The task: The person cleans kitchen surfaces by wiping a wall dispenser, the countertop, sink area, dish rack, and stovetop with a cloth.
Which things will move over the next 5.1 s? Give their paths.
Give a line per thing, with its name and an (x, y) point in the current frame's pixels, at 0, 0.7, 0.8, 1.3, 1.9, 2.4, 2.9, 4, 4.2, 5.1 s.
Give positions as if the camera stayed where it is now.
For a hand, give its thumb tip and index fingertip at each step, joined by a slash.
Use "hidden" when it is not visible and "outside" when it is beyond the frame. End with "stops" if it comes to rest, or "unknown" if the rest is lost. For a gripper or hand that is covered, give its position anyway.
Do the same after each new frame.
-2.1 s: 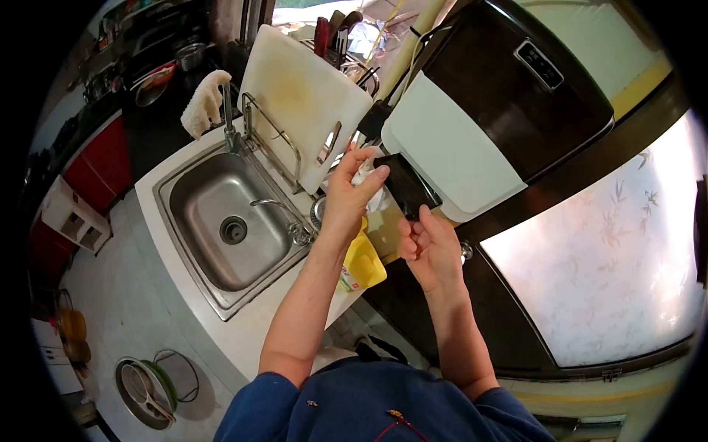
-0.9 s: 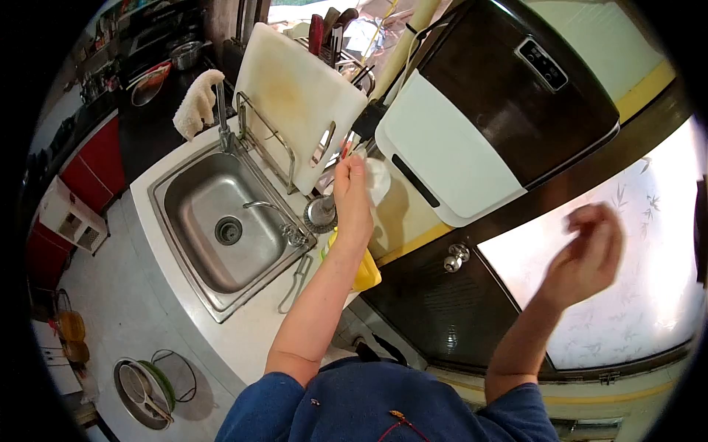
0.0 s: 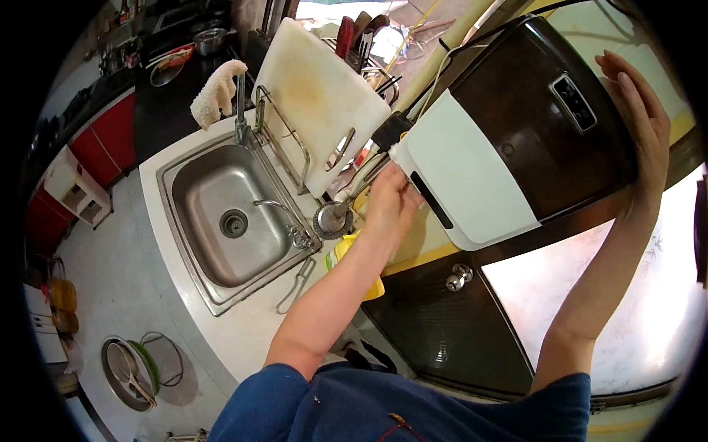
white wiping cloth: (398, 158) (390, 215) (385, 191) (475, 285) (422, 233) (423, 211) hidden (370, 222) (363, 212) (427, 253)
left hand: (408, 160)/(416, 146) (378, 201)/(385, 185) (371, 174)/(384, 161) (465, 272)/(476, 263) (427, 242)/(416, 224) (439, 228)/(421, 209) (405, 220)/(388, 209) (379, 220)/(368, 217) (374, 211)/(361, 205) (425, 252)/(420, 241)
right hand: (622, 78)/(609, 55) (625, 81)/(611, 70) (624, 79)/(609, 66) (629, 88)/(610, 71) (630, 95)/(612, 78) (632, 94)/(613, 77) (614, 73)/(600, 52) (647, 120)/(622, 94) (625, 99)/(609, 76) (619, 87)/(603, 65)

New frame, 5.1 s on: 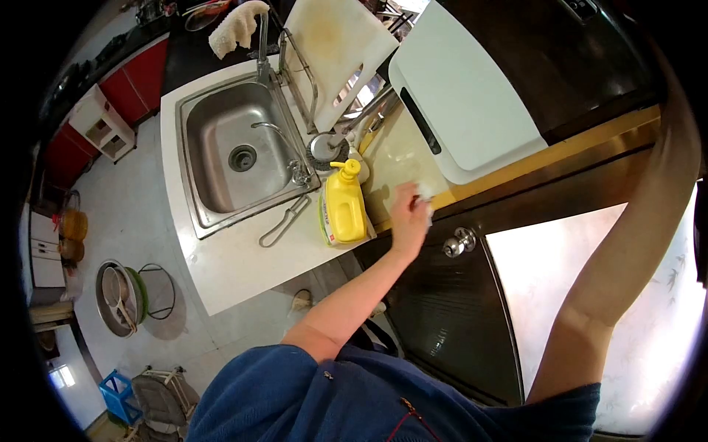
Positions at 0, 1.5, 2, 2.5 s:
white wiping cloth: (425, 203) (372, 187) (377, 165) (470, 193)
left hand: (423, 202)/(419, 187) (386, 180)/(381, 181) (404, 169)/(391, 161) (475, 223)/(477, 193)

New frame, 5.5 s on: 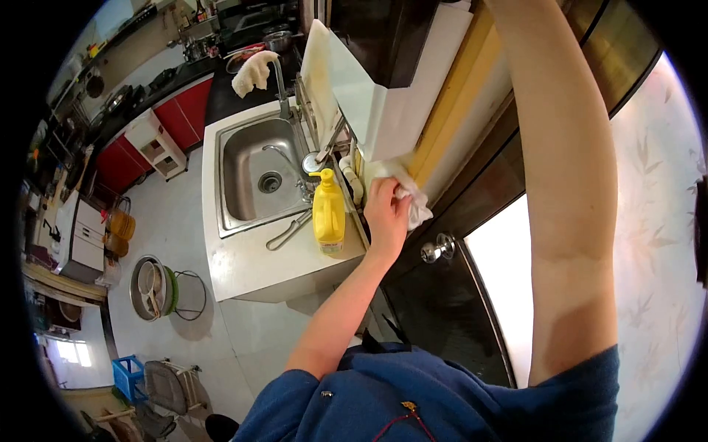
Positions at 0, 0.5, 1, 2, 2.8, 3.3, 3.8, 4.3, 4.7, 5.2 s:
white wiping cloth: hidden hidden (406, 222) (425, 178) (434, 121) outside (477, 134) (473, 140) (473, 141) (507, 83)

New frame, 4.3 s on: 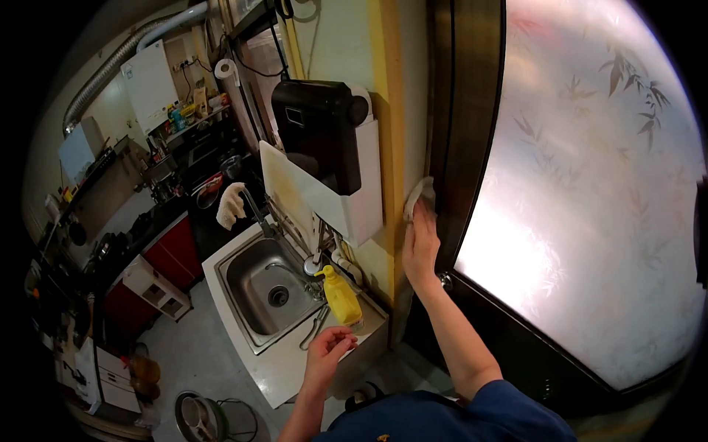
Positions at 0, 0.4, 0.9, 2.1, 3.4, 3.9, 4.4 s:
white wiping cloth: (419, 196) (419, 196) (420, 146) (388, 315) (367, 293) (360, 287) (355, 297)
yellow dish soap pump bottle: (341, 298) (341, 298) (341, 298) (341, 298) (307, 335) (280, 350) (269, 352)
left hand: (347, 337)/(349, 329) (357, 332)/(359, 324) (356, 335)/(358, 327) (336, 349)/(338, 343) (298, 345)/(297, 332) (273, 364)/(269, 355) (264, 367)/(260, 359)
right hand: (413, 222)/(416, 199) (414, 221)/(415, 198) (419, 175)/(415, 155) (387, 310)/(389, 305) (366, 296)/(366, 289) (358, 282)/(360, 280) (354, 292)/(353, 292)

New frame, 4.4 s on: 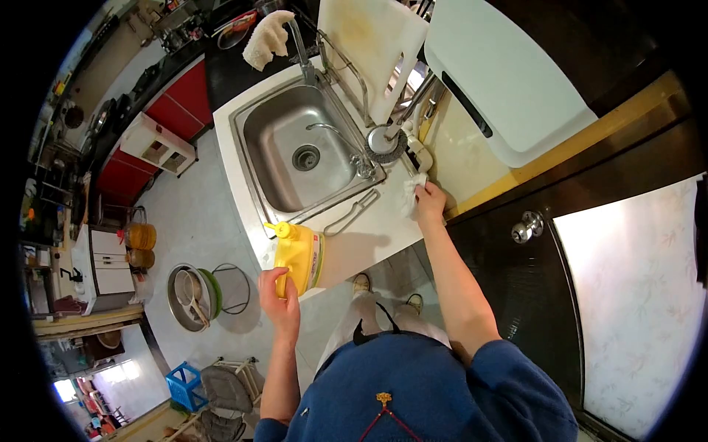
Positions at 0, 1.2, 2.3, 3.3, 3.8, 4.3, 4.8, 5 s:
white wiping cloth: (414, 190) (417, 144) hidden hidden hidden hidden hidden hidden
left hand: (287, 279)/(284, 270) (422, 148)/(423, 137) (420, 102)/(416, 88) (413, 111)/(409, 109) (419, 100)/(413, 98) (415, 108)/(406, 105) (410, 119)/(407, 115) (408, 129)/(406, 124)
right hand: (415, 184)/(413, 183) (617, 133)/(610, 117) (618, 112)/(615, 106) (616, 108)/(611, 110) (617, 110)/(610, 110) (621, 112)/(613, 110) (621, 111)/(613, 110) (615, 111)/(609, 111)

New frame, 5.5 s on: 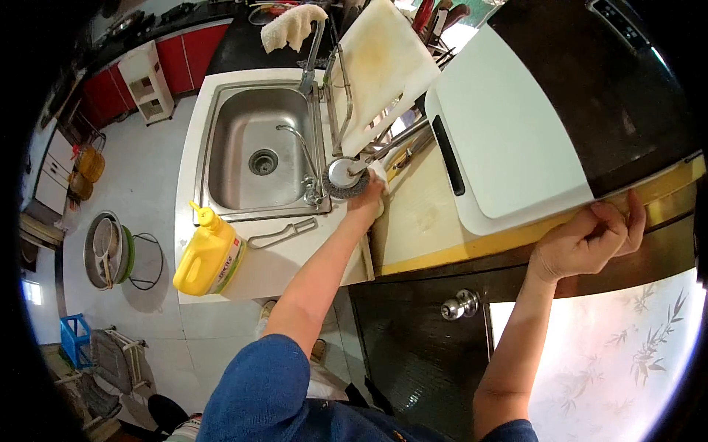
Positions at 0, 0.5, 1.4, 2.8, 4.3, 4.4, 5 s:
white wiping cloth: (378, 176) (378, 169) (362, 219) (366, 206) (362, 208) (367, 236) hidden
left hand: (379, 187)/(378, 181) (376, 176)/(374, 172) (369, 220)/(370, 215) (370, 212)/(363, 203) (367, 215)/(369, 204) (361, 243)/(368, 230) (355, 188)/(353, 177)

